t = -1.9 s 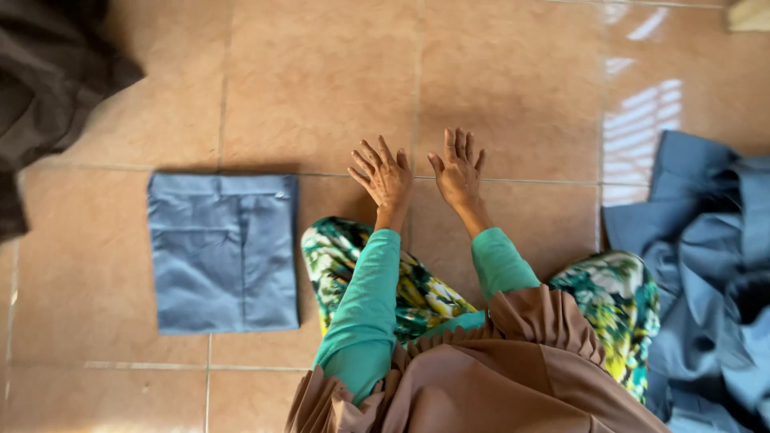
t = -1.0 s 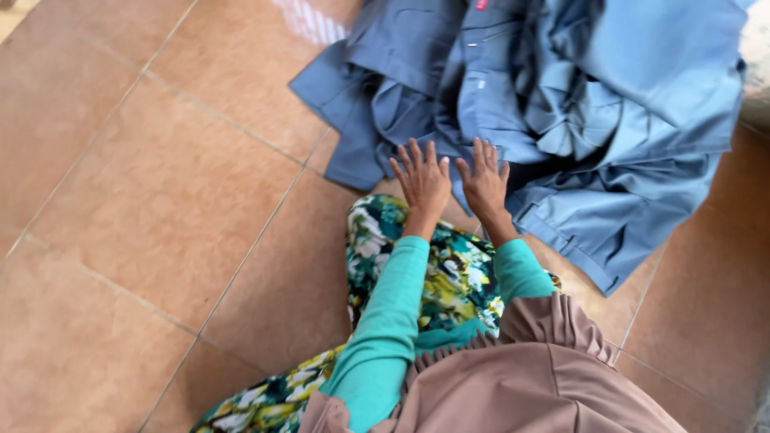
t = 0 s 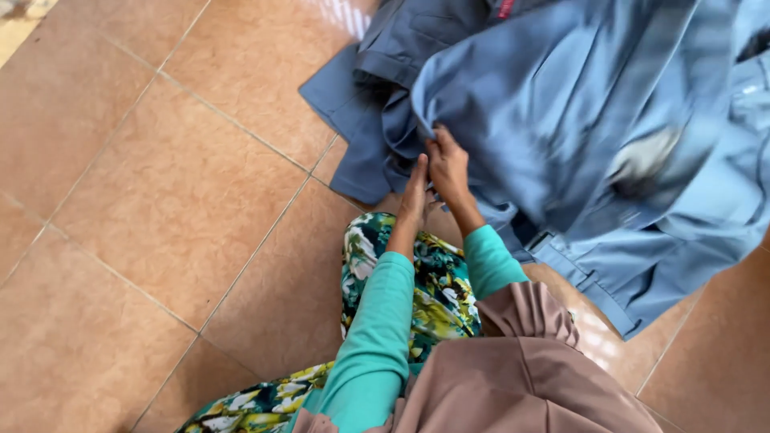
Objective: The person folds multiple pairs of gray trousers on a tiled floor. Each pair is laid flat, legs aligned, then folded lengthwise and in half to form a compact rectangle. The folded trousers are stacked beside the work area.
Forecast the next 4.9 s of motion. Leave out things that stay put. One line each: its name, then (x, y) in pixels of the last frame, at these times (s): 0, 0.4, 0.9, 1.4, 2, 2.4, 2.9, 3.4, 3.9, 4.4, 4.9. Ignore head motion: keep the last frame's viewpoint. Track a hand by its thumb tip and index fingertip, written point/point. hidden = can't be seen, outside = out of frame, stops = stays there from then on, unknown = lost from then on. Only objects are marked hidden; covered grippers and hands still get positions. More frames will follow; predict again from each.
blue-gray trousers: (565, 114) (483, 172) (464, 168) (410, 140) (371, 157) (338, 169) (299, 195) (271, 221) (211, 289) (221, 277) (176, 326)
left hand: (424, 151)/(429, 155) (345, 165)/(350, 160) (459, 238)/(461, 206) (310, 188)/(294, 161) (285, 180)/(264, 192) (235, 178)/(254, 185) (191, 267)/(229, 247) (182, 317)/(187, 317) (149, 396)/(159, 402) (220, 316)/(230, 319) outside/(121, 421)
right hand: (430, 138)/(426, 131) (459, 166)/(460, 148) (535, 159)/(545, 126) (440, 42)/(444, 15) (383, 111)/(397, 107) (291, 110)/(282, 94) (261, 268)/(224, 247) (261, 303)/(221, 289) (254, 340)/(217, 339) (283, 311)/(250, 292) (285, 310)/(244, 302)

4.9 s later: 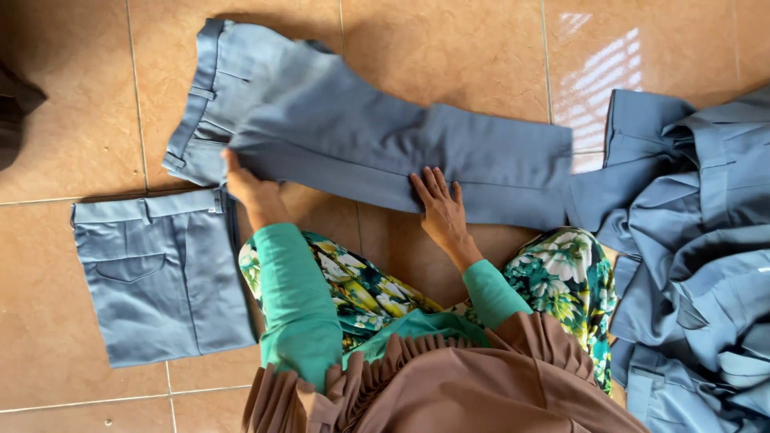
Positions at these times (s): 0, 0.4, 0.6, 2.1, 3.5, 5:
blue-gray trousers: (373, 138) (361, 143) (362, 142) (374, 141) (365, 127) (351, 142)
left hand: (222, 143)/(237, 155) (337, 179)/(324, 191) (375, 181)/(362, 195) (335, 166)/(342, 178) (239, 120)/(249, 120) (340, 192)/(344, 195)
right hand: (429, 211)/(415, 175) (427, 215)/(410, 180) (444, 209)/(447, 183) (554, 194)/(562, 190) (535, 130)/(550, 120) (510, 181)/(517, 179)

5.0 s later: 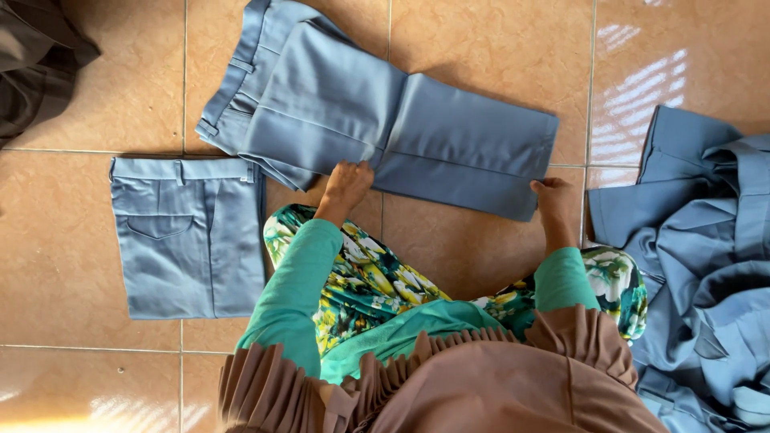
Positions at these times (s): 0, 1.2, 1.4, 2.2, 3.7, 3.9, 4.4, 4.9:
blue-gray trousers: (379, 126) (394, 123) (394, 123) (394, 123) (449, 157) (462, 149) (412, 130) (396, 126)
left hand: (361, 177)/(364, 180) (472, 145)/(476, 119) (404, 95)/(405, 65) (453, 129)/(450, 96) (520, 192)/(514, 178) (555, 199)/(550, 198) (420, 134)/(428, 147) (413, 162)/(401, 151)
right hand: (532, 184)/(539, 183) (484, 134)/(499, 114) (536, 147)/(557, 132) (514, 154)/(533, 137) (677, 209)/(673, 176) (671, 199)/(674, 174) (446, 164)/(466, 132) (531, 171)/(536, 161)

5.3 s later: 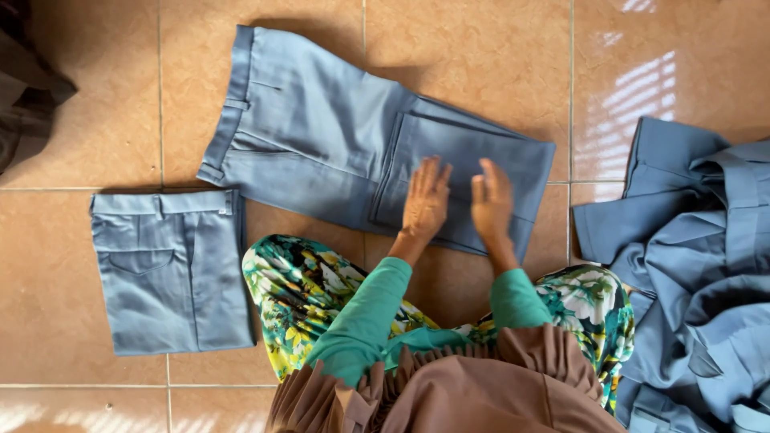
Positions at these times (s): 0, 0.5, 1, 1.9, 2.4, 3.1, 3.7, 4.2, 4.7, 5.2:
blue-gray trousers: (379, 150) (379, 150) (379, 150) (432, 207) (420, 173) (426, 179) (424, 176) (442, 176) stops
left hand: (446, 190)/(448, 166) (429, 163)/(421, 137) (412, 190)/(404, 167) (469, 269)/(478, 247) (470, 258)/(464, 263) (384, 195)/(364, 193) (352, 200)/(341, 194) (375, 208)/(369, 209) (426, 200)/(423, 175) (431, 168)/(427, 142)
right hand: (478, 177)/(484, 159) (533, 160)/(558, 145) (544, 207)/(567, 192) (579, 192)/(595, 178) (437, 181)/(449, 161) (461, 212)/(460, 196) (465, 223)/(466, 205) (493, 210)/(491, 193) (428, 196)/(428, 178) (434, 162)/(439, 140)

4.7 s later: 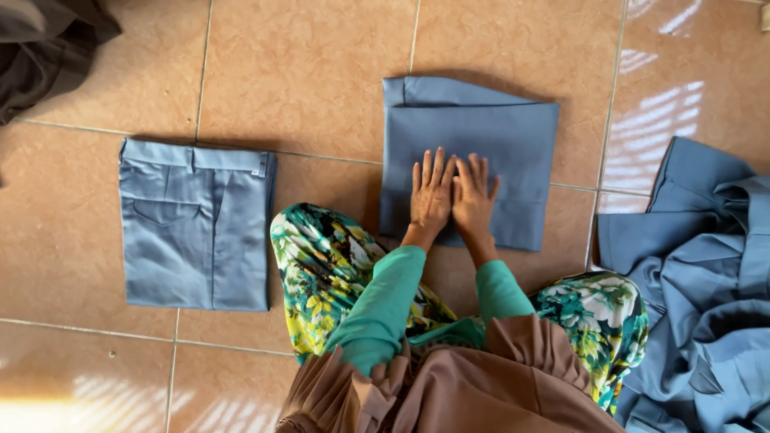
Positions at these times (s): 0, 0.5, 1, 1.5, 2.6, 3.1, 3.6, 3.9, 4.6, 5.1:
blue-gray trousers: (469, 162) (469, 162) (469, 162) (469, 162) (418, 184) (464, 149) (467, 148) (467, 167) (472, 163) (472, 163)
left hand: (453, 183)/(454, 158) (462, 153)/(463, 125) (450, 133)/(444, 102) (414, 176)/(400, 155) (409, 207)/(376, 195) (506, 201)/(494, 211) (415, 182)/(398, 184) (404, 218)/(373, 210) (438, 173)/(436, 149) (453, 139)/(454, 113)
right hand: (456, 179)/(460, 161) (466, 147)/(475, 124) (509, 128)/(534, 108) (525, 193)/(545, 175) (469, 242)/(468, 213) (492, 205)/(496, 204) (508, 210)/(513, 202) (515, 228)/(526, 217) (514, 200)/(535, 182) (510, 152)/(524, 132)

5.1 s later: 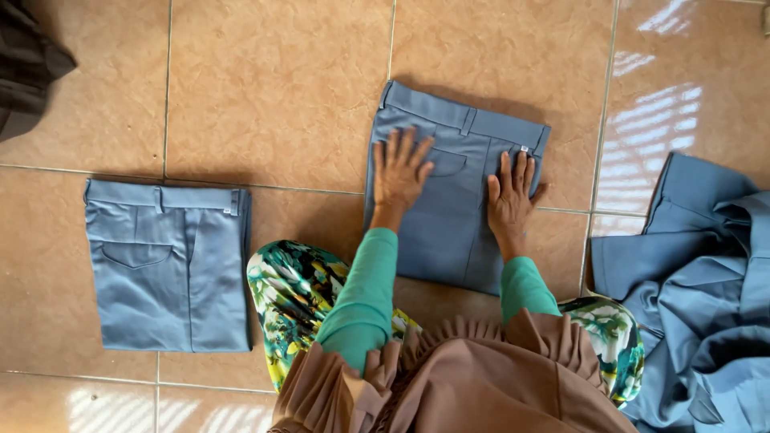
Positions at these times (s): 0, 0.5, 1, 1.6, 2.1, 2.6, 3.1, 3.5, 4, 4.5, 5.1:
blue-gray trousers: (454, 189) (455, 191) (458, 189) (457, 188) (309, 147) (176, 254) (191, 250) (194, 249) (189, 255) stops
left hand: (433, 163)/(432, 136) (389, 188)/(361, 174) (404, 190)/(389, 191) (404, 181)/(392, 182) (228, 147)/(213, 143) (104, 267)/(88, 266) (127, 270)/(108, 272) (129, 274)/(111, 275) (152, 256)/(114, 251) (200, 258)/(170, 255) (218, 225)/(184, 217)
right hand: (493, 176)/(508, 153) (518, 191)/(544, 173) (505, 196)/(522, 193) (502, 196)/(518, 194) (338, 152)/(361, 135) (211, 265)/(237, 252) (223, 273)/(252, 250) (225, 271)/(254, 241) (185, 243)/(173, 212) (203, 251)/(192, 219) (224, 220)/(220, 183)

